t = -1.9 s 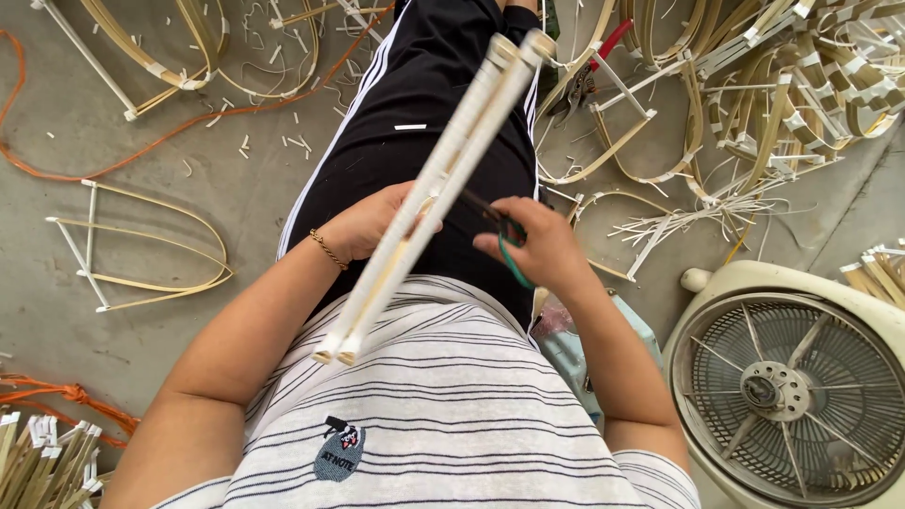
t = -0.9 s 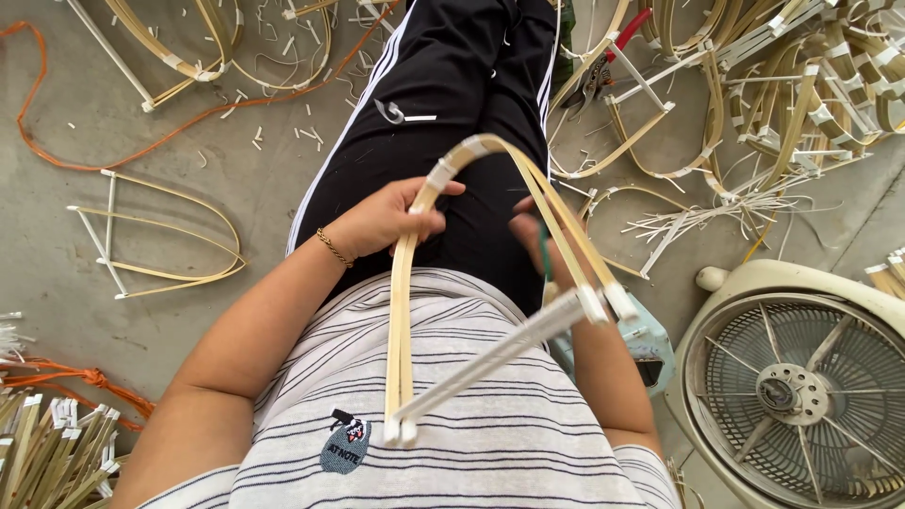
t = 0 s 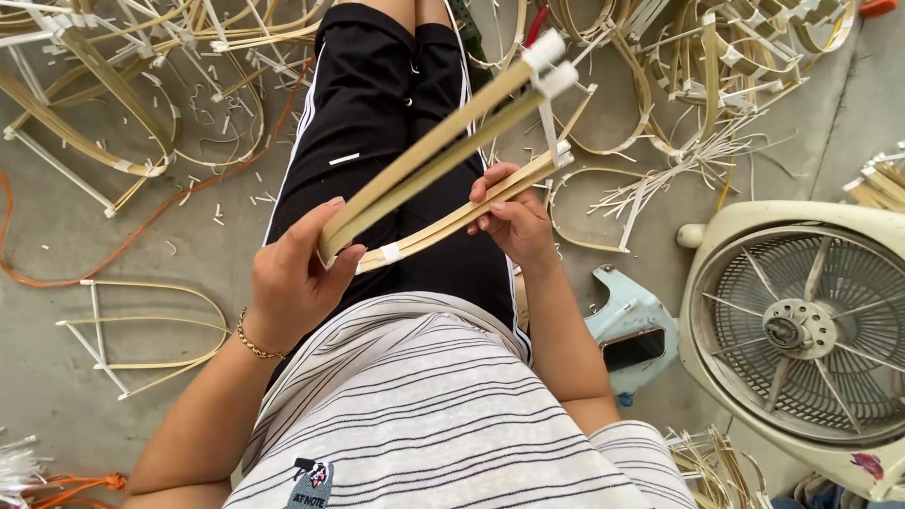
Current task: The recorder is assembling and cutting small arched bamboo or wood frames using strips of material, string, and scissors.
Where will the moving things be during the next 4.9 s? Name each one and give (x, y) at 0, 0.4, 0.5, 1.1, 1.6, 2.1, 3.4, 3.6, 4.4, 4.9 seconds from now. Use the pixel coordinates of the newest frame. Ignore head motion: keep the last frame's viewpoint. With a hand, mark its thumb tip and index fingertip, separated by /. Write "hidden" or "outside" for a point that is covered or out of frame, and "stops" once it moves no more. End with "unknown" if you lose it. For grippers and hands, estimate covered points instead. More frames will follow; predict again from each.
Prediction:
arched bamboo frame with white crossbar: (452, 184) (413, 213) (409, 215) (409, 231) hidden hidden hidden hidden hidden hidden
arched bamboo frame with white crossbar: (524, 113) (524, 113) (524, 113) (524, 113) (524, 113) (526, 106) (372, 189) (308, 199) (342, 197) (396, 233)
left hand: (361, 244)/(334, 206) (325, 209)/(307, 179) (318, 205)/(306, 175) (332, 201)/(349, 194) (94, 105)/(31, 82) (367, 211)/(341, 165) (331, 217)/(325, 195) (325, 202)/(328, 195) (346, 208)/(355, 185) (369, 226)/(377, 198)
right hand: (497, 204)/(490, 174) (476, 241)/(467, 227) (477, 250)/(472, 234) (463, 302)/(468, 277) (480, 162)/(483, 150) (495, 150)/(496, 141) (509, 186)/(502, 150) (482, 235)/(485, 189) (502, 222)/(478, 201) (382, 200)/(381, 201)

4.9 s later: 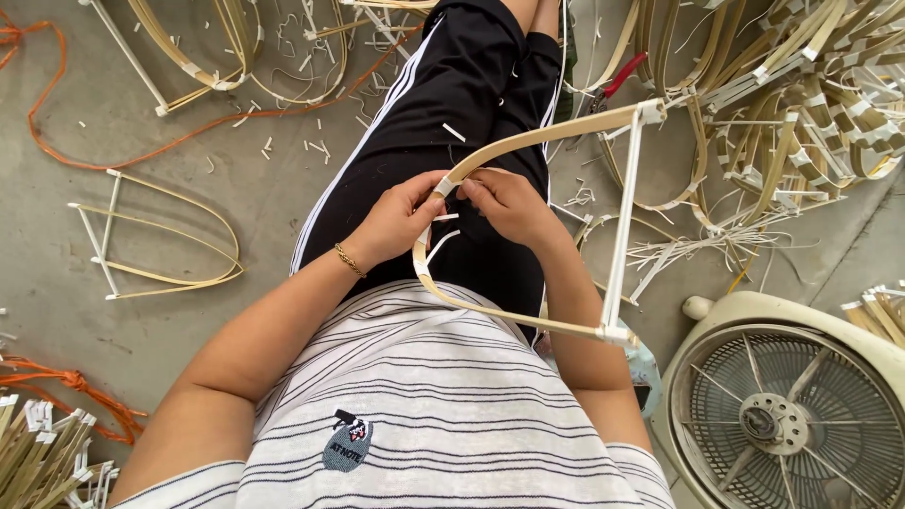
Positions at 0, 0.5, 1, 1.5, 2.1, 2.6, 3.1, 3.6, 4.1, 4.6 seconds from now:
green-handled scissors: (563, 238) (563, 238) (563, 238) (563, 238) (563, 238) (563, 238) (563, 238) (553, 238) (547, 239) (544, 239)
arched bamboo frame with white crossbar: (534, 226) (521, 224) (534, 228) (507, 234) (535, 232) (620, 160) (567, 214) (549, 121) (728, 150) (638, 79)
left hand: (443, 203)/(458, 179) (448, 189)/(457, 171) (452, 210)/(456, 179) (443, 202)/(455, 179) (449, 199)/(459, 167) (455, 233)/(452, 175) (442, 201)/(447, 188) (438, 170)/(438, 161) (465, 180)/(472, 111) (447, 142)/(444, 132)
right hand: (465, 183)/(459, 183) (462, 171)/(455, 184) (496, 157)/(478, 172) (461, 191)/(457, 193) (486, 175)/(474, 183) (461, 195)/(453, 213) (447, 166)/(440, 180) (471, 216)/(473, 178) (573, 219)/(564, 229) (532, 254)/(544, 249)

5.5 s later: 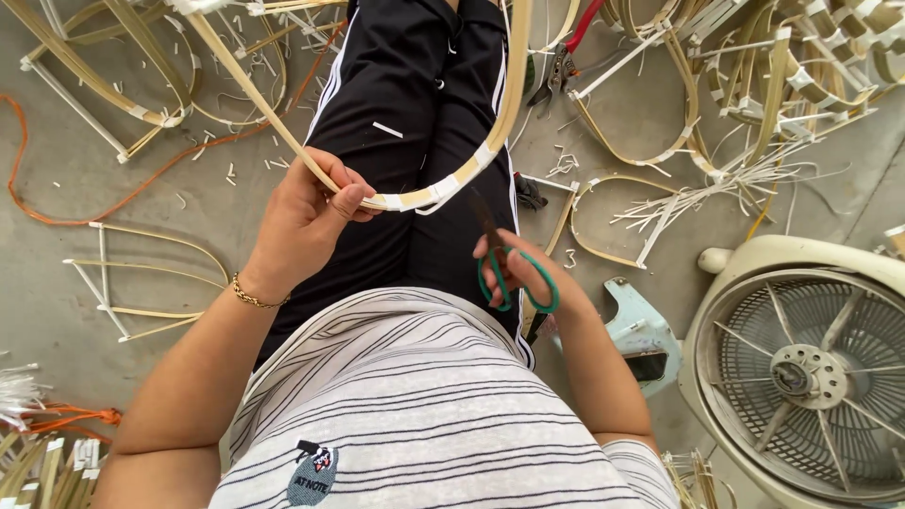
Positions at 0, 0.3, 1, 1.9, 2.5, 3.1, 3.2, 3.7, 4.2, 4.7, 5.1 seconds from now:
green-handled scissors: (499, 250) (493, 260) (497, 247) (466, 256) (436, 261) (552, 203) (547, 217) stops
arched bamboo frame with white crossbar: (389, 85) (372, 94) (390, 108) (382, 121) (394, 152) (374, 92) (394, 119) (413, 201) (263, 22) hidden hidden
left hand: (356, 185)/(347, 179) (343, 197)/(333, 194) (347, 213)/(334, 209) (356, 215)/(347, 212) (368, 222)/(360, 218) (340, 182)/(334, 183) (347, 196)/(341, 197) (345, 196)/(343, 183) (227, 76)/(226, 66) (399, 126)/(350, 47) (401, 117)/(355, 39)
right hand: (519, 250)/(486, 248) (509, 266)/(475, 264) (508, 254)/(479, 256) (486, 245)/(447, 273) (463, 242)/(413, 283) (541, 209)/(557, 187) (538, 206)/(554, 182) (514, 205)/(498, 180) (539, 175)/(535, 145) (550, 132)/(570, 116) (568, 128)/(577, 118)

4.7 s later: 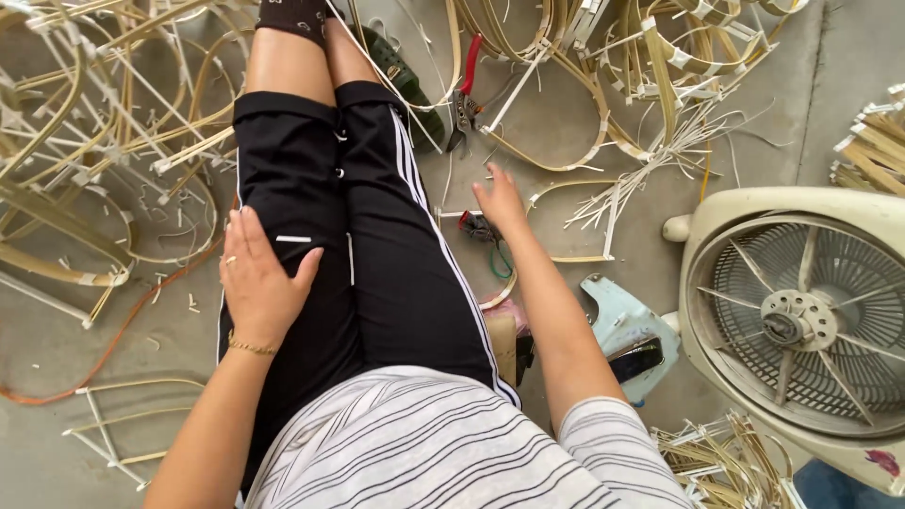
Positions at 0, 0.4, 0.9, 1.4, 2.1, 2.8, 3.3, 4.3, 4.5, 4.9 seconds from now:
arched bamboo frame with white crossbar: (549, 113) (549, 113) (436, 202) (392, 288) (379, 300) (359, 294) (395, 283) (440, 335) (444, 337) (435, 344)
left hand: (316, 253)/(244, 210) (316, 245)/(247, 200) (341, 238)/(267, 177) (273, 300)/(272, 257) (277, 299)/(283, 268) (295, 317)/(279, 282) (333, 315)/(331, 286) (347, 313)/(334, 281) (345, 310)/(337, 280) (337, 319)/(337, 279)
right hand: (474, 186)/(488, 165) (493, 172)/(500, 160) (506, 240)/(518, 248) (513, 272)/(503, 274) (470, 387)/(477, 373) (423, 439)/(448, 420) (413, 394)/(429, 370) (332, 303)/(341, 309) (334, 294)/(341, 307) (345, 327)/(343, 323)

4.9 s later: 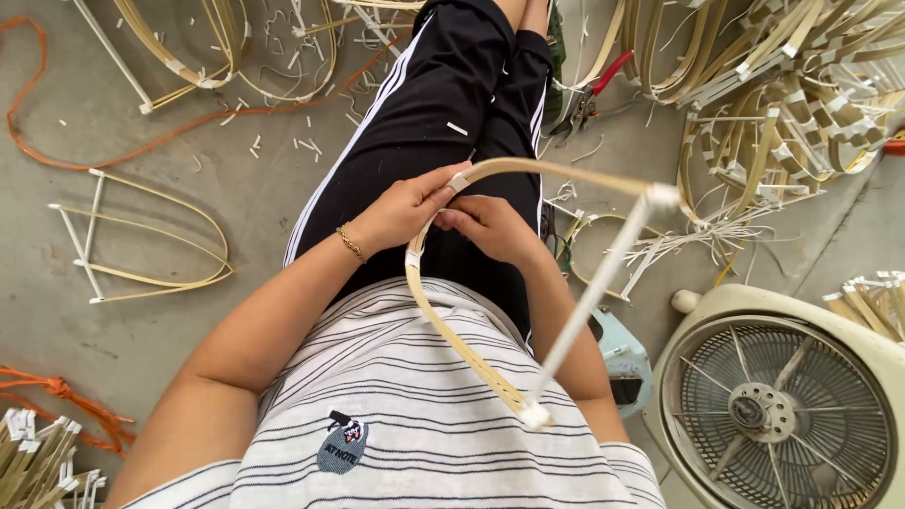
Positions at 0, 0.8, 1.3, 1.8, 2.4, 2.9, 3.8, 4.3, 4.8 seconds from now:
green-handled scissors: (563, 249) (563, 249) (563, 249) (563, 249) (563, 249) (563, 249) (563, 249) (535, 240) (523, 263)
arched bamboo frame with white crossbar: (520, 269) (553, 259) (474, 221) (479, 256) (493, 260) (494, 178) (504, 111) (432, 72) (468, 49)
left hand: (454, 198)/(467, 165) (451, 191)/(462, 197) (459, 146)/(461, 128) (441, 193)/(451, 191) (436, 192)/(438, 189) (423, 160)/(429, 156) (431, 116)/(433, 116) (377, 108)/(391, 131) (409, 112)/(410, 126)
right hand: (449, 211)/(442, 209) (476, 177)/(456, 189) (421, 202)/(420, 218) (461, 165)/(462, 126) (447, 171)/(438, 195) (468, 187)/(459, 173) (574, 205)/(571, 197) (526, 256)/(547, 236) (538, 252)/(506, 249)

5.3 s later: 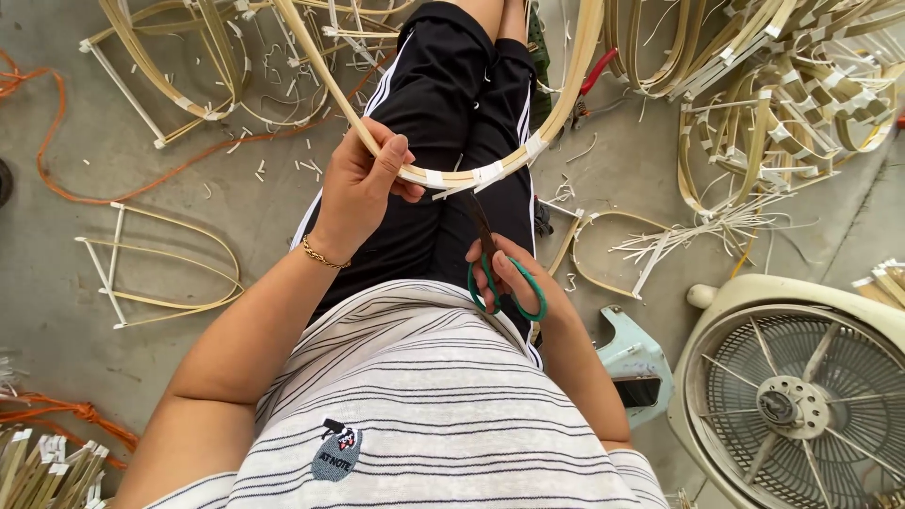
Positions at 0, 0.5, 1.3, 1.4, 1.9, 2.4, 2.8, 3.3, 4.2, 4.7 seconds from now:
green-handled scissors: (492, 257) (493, 249) (526, 237) (528, 237) (461, 257) (473, 250) (590, 230) (554, 241) stops
arched bamboo frame with white crossbar: (452, 68) (464, 82) (466, 82) (467, 82) (460, 101) (455, 86) (464, 75) (502, 170) outside hidden
left hand: (398, 141)/(400, 152) (416, 160)/(412, 168) (413, 162)/(406, 173) (411, 162)/(407, 172) (422, 168)/(427, 174) (428, 169)/(431, 171) (401, 139)/(403, 155) (429, 191)/(418, 199) outside (453, 143)/(426, 74)
right hand: (496, 250)/(472, 258) (504, 241)/(477, 254) (535, 231)/(507, 238) (532, 231)/(511, 241) (490, 240)/(442, 269) (497, 230)/(459, 258) (572, 226)/(577, 222) (589, 179)/(576, 152) (588, 150)/(593, 128) (563, 102)/(586, 78)

